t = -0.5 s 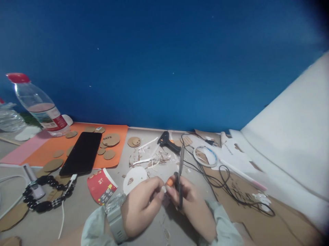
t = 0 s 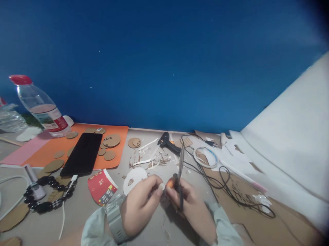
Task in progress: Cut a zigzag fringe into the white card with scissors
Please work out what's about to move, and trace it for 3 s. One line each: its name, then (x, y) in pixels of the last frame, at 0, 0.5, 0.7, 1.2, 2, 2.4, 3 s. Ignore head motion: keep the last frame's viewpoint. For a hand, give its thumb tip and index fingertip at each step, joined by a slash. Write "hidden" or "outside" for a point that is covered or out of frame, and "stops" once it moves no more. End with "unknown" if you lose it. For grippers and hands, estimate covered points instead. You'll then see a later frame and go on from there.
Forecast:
black and orange scissors: (178, 182) (162, 196) stops
small white card with red print: (164, 196) (154, 192) stops
left hand: (161, 186)/(163, 194) (153, 176)/(153, 187) (153, 176)/(153, 187) (151, 174)/(153, 183) (152, 172)/(156, 180) (151, 173)/(155, 180) (152, 173)/(155, 183)
right hand: (166, 185)/(168, 191) (163, 201)/(160, 216) (162, 201)/(160, 219) (159, 199)/(165, 216) (158, 197)/(167, 213) (159, 196)/(165, 213) (164, 200)/(160, 215)

